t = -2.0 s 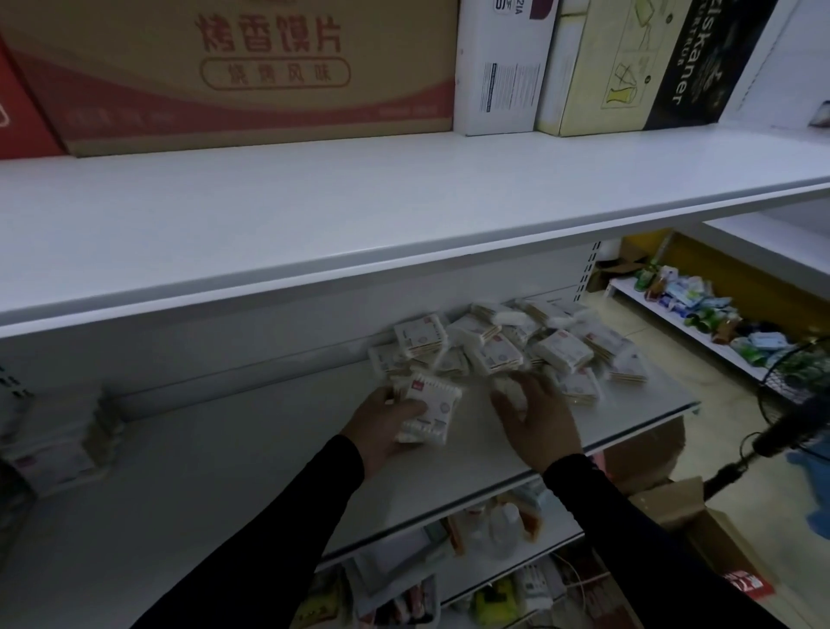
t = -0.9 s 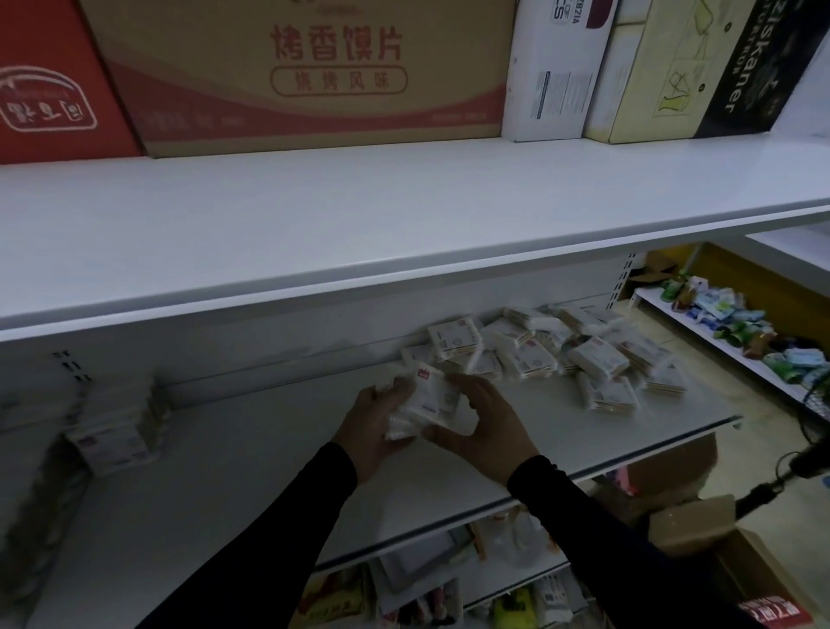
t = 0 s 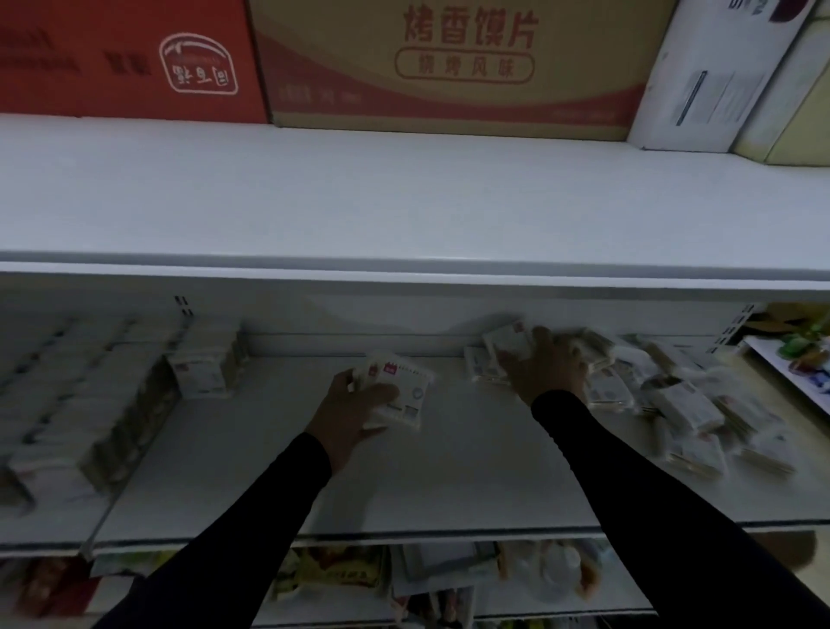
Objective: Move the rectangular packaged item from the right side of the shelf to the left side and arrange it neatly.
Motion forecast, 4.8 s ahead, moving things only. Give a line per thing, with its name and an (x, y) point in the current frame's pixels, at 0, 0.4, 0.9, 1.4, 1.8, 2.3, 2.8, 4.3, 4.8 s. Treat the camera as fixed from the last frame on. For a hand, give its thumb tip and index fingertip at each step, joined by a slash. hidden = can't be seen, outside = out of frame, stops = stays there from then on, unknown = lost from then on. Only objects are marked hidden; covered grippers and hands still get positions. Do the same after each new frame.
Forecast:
white cotton swab pack: hidden hidden hidden hidden hidden hidden (55, 370) (86, 380) (146, 381)
white cotton swab pack: (399, 392) (340, 387) (51, 361) outside outside outside (57, 384) (100, 428) (100, 428)
white cotton swab pack: (511, 344) (433, 375) (236, 405) (189, 396) (190, 389) (128, 402) hidden hidden hidden
left hand: (393, 390)/(376, 375) (329, 381)/(312, 362) (69, 352)/(92, 339) outside outside/(6, 353) outside/(37, 354) (45, 365)/(82, 358) (51, 363)/(75, 357) (6, 370)/(24, 362)
right hand: (504, 350)/(534, 339) (433, 371)/(451, 343) (245, 412)/(257, 388) (191, 397)/(215, 373) (193, 390)/(216, 364) (123, 358)/(152, 380) (92, 373)/(107, 380) (105, 361)/(126, 380) (150, 378)/(179, 383)

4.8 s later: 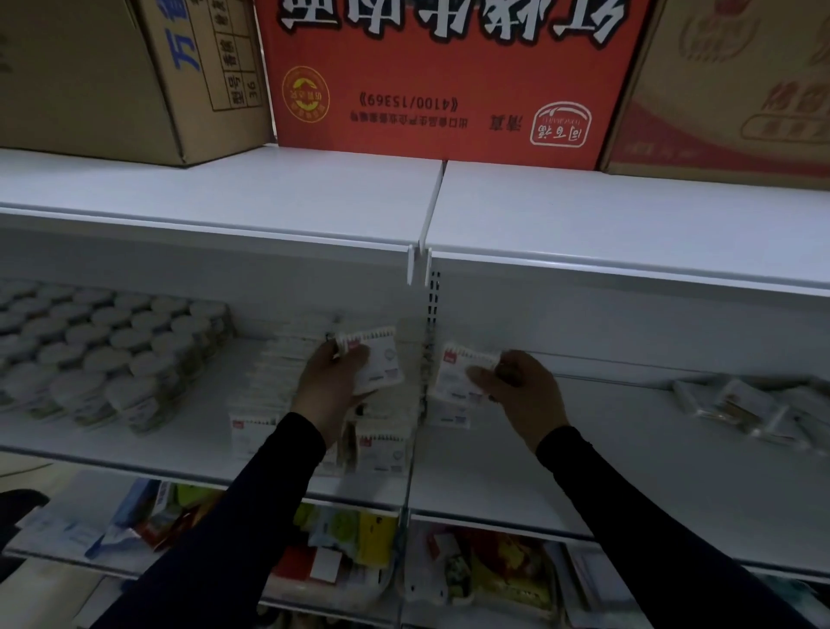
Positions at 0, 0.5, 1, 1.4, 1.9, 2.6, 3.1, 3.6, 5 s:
white cotton swab pack: (372, 359) (362, 365) (372, 369) (421, 378) (459, 425) (451, 430) stops
white cotton swab pack: (464, 375) (448, 415) (448, 415) (447, 422) hidden hidden hidden hidden hidden
left hand: (363, 352)/(371, 347) (354, 357)/(359, 349) (362, 357)/(369, 348) (415, 366)/(419, 360) (391, 381)/(381, 352) (389, 404)/(375, 366) (419, 390)/(416, 352) (620, 426)/(599, 404) (778, 425)/(723, 391)
right hand: (472, 372)/(491, 379) (452, 415)/(469, 414) (449, 411)/(478, 387) (457, 365)/(458, 369) (463, 414)/(478, 402) (456, 421)/(478, 404) (500, 410)/(520, 372) (727, 465)/(755, 432) (828, 473)/outside

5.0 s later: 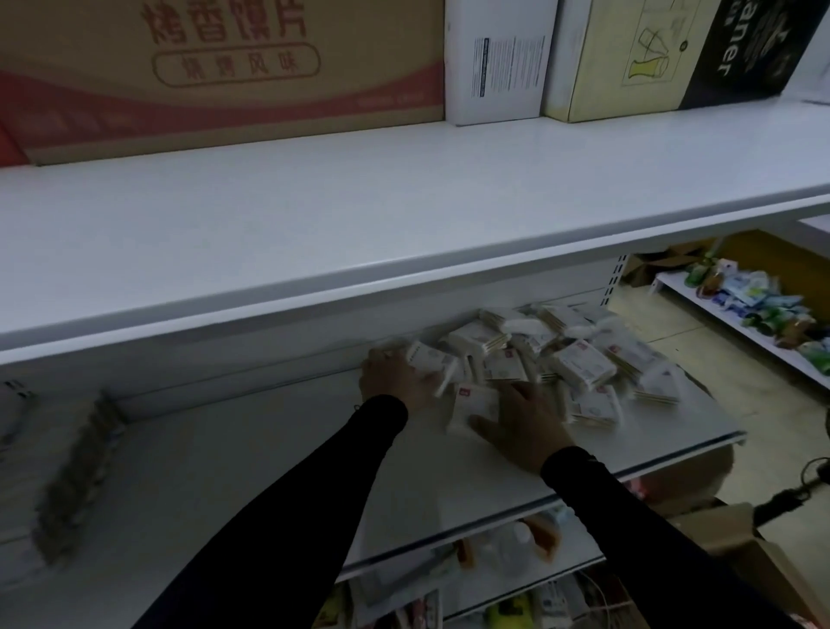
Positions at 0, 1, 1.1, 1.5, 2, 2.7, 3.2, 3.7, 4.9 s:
white cotton swab pack: (429, 366) (417, 429) (407, 429) hidden hidden hidden hidden hidden hidden
white cotton swab pack: (473, 409) (429, 402) (430, 404) (403, 402) (373, 396) (299, 419) (242, 425) (180, 445) outside
white cotton swab pack: (476, 338) (476, 338) (476, 338) (474, 337) (444, 391) (337, 416) (281, 417) (232, 425) outside
white cotton swab pack: (393, 363) (393, 363) (393, 363) (393, 363) (393, 363) (394, 365) (363, 402) (325, 404) (67, 543)
left hand: (441, 375)/(405, 353) (431, 410)/(427, 398) (424, 410)/(423, 396) (397, 407)/(391, 391) (365, 397)/(358, 382) (326, 427)/(292, 394) (270, 428)/(242, 407) (215, 443)/(190, 425) outside
right hand: (470, 415)/(493, 380) (440, 398)/(449, 382) (465, 376)/(466, 377) (472, 336)/(480, 353) (453, 381)/(459, 357) (376, 382)/(396, 365) (350, 411)/(364, 392) (315, 414)/(325, 388) outside/(11, 539)

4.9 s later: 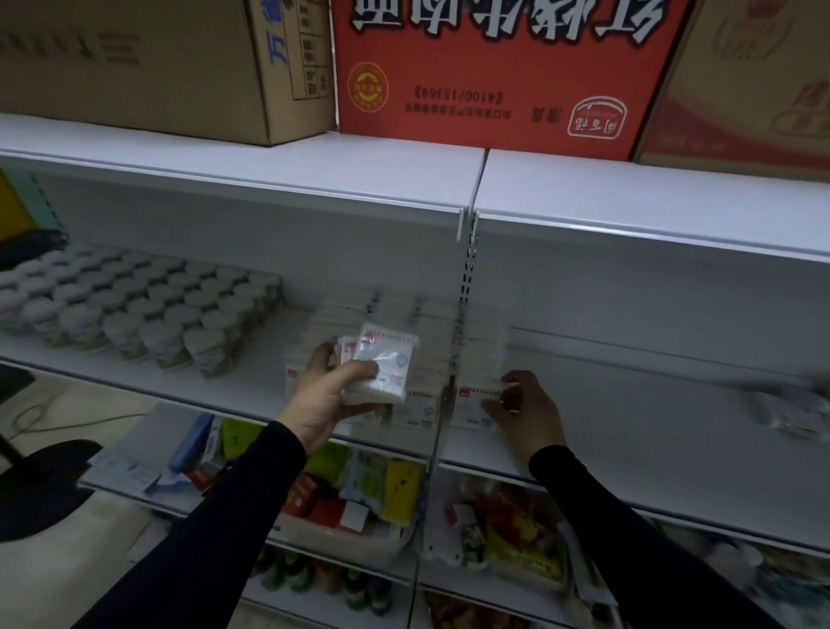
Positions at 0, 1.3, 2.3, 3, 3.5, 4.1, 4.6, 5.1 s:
white cotton swab pack: hidden hidden hidden (454, 353) (439, 358) (457, 354) (534, 349) (541, 354)
white cotton swab pack: (350, 362) (383, 366) (459, 380) (557, 352) (533, 338) (536, 337) hidden hidden
white cotton swab pack: (383, 362) (478, 420) (469, 424) stops
left hand: (377, 371)/(363, 345) (368, 346)/(366, 340) (451, 356)/(440, 345) (451, 337)/(446, 327) (444, 334)/(413, 326) (455, 339)/(445, 328) (514, 332)/(511, 326) (472, 357)/(452, 327)
right hand: (483, 400)/(501, 383) (480, 415)/(495, 396) (504, 369)/(504, 366) (558, 351)/(569, 358) (538, 340)/(555, 350) (558, 320)/(563, 329) (538, 349)/(560, 369) (542, 359)/(559, 364)

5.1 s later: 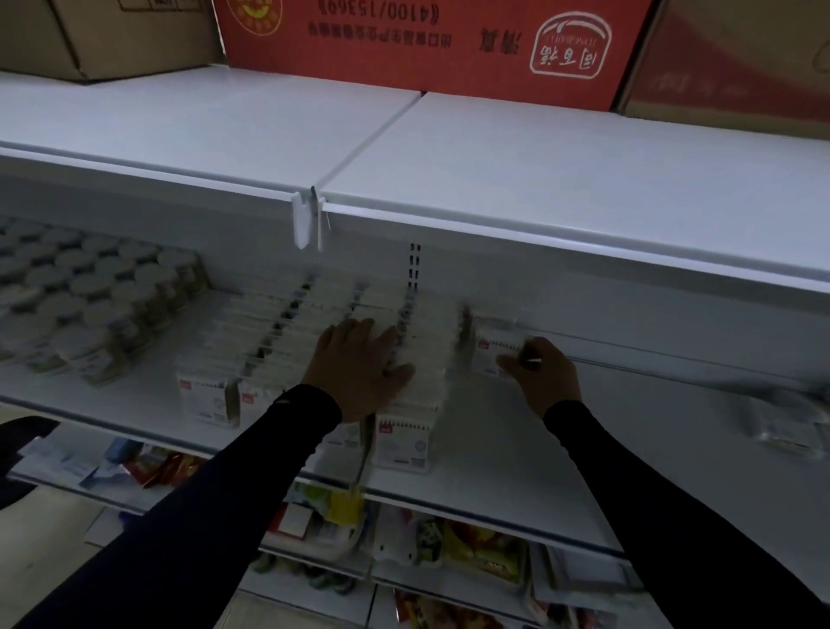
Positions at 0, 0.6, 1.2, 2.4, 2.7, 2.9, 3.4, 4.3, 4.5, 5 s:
white cotton swab pack: (498, 354) (492, 339) stops
white cotton swab pack: hidden hidden (793, 437) (816, 429) (808, 461) (773, 457) (771, 438) (749, 423) (744, 419) hidden
white cotton swab pack: hidden hidden outside outside outside outside outside (792, 435) (786, 431) (751, 424)
white cotton swab pack: hidden hidden hidden outside outside outside outside outside outside (820, 426)
left hand: (408, 365)/(391, 324) (407, 368)/(393, 325) (446, 363)/(440, 326) (805, 462)/(785, 419) (799, 461)/(748, 452) (762, 453)/(713, 424) (764, 438)/(743, 427) (749, 422)/(737, 414) (744, 417)/(731, 408) (740, 410)/(709, 404)
right hand: (499, 360)/(519, 366) (492, 346)/(513, 343) (549, 369)/(576, 343) outside outside (829, 480)/outside outside outside outside (823, 451)/(826, 429)

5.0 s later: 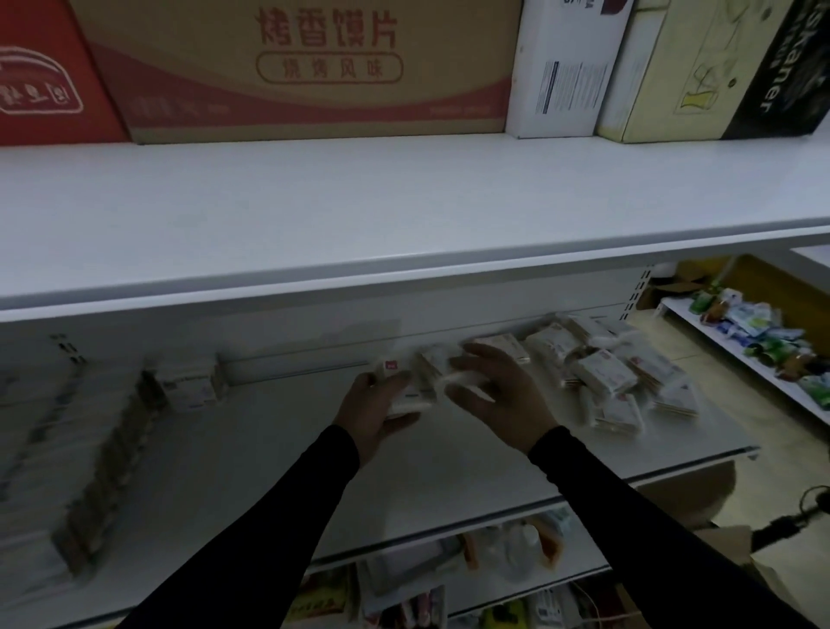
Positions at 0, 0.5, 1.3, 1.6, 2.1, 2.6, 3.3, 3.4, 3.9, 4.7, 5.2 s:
white cotton swab pack: (403, 386) (387, 393) hidden hidden hidden hidden hidden hidden hidden outside outside
white cotton swab pack: (447, 368) (413, 381) (381, 380) (363, 389) (209, 396) outside outside outside outside (106, 414) (103, 415)
white cotton swab pack: (503, 346) (503, 346) (482, 378) (478, 388) (311, 406) (176, 412) (180, 404) (182, 403) (181, 403) hidden hidden
left hand: (408, 374)/(401, 375) (412, 374)/(405, 376) (379, 382)/(369, 379) (361, 389)/(347, 386) (199, 398)/(200, 382) outside outside outside outside (20, 418)/(38, 407) (44, 426)/(67, 409)
right hand: (450, 390)/(448, 370) (425, 386)/(443, 373) (470, 368)/(477, 363) (460, 385)/(477, 361) (314, 406)/(323, 385) (182, 415)/(204, 392) (182, 399)/(212, 364) (182, 399)/(215, 361) (174, 395)/(219, 345) (103, 412)/(104, 379) (98, 408)/(126, 394)

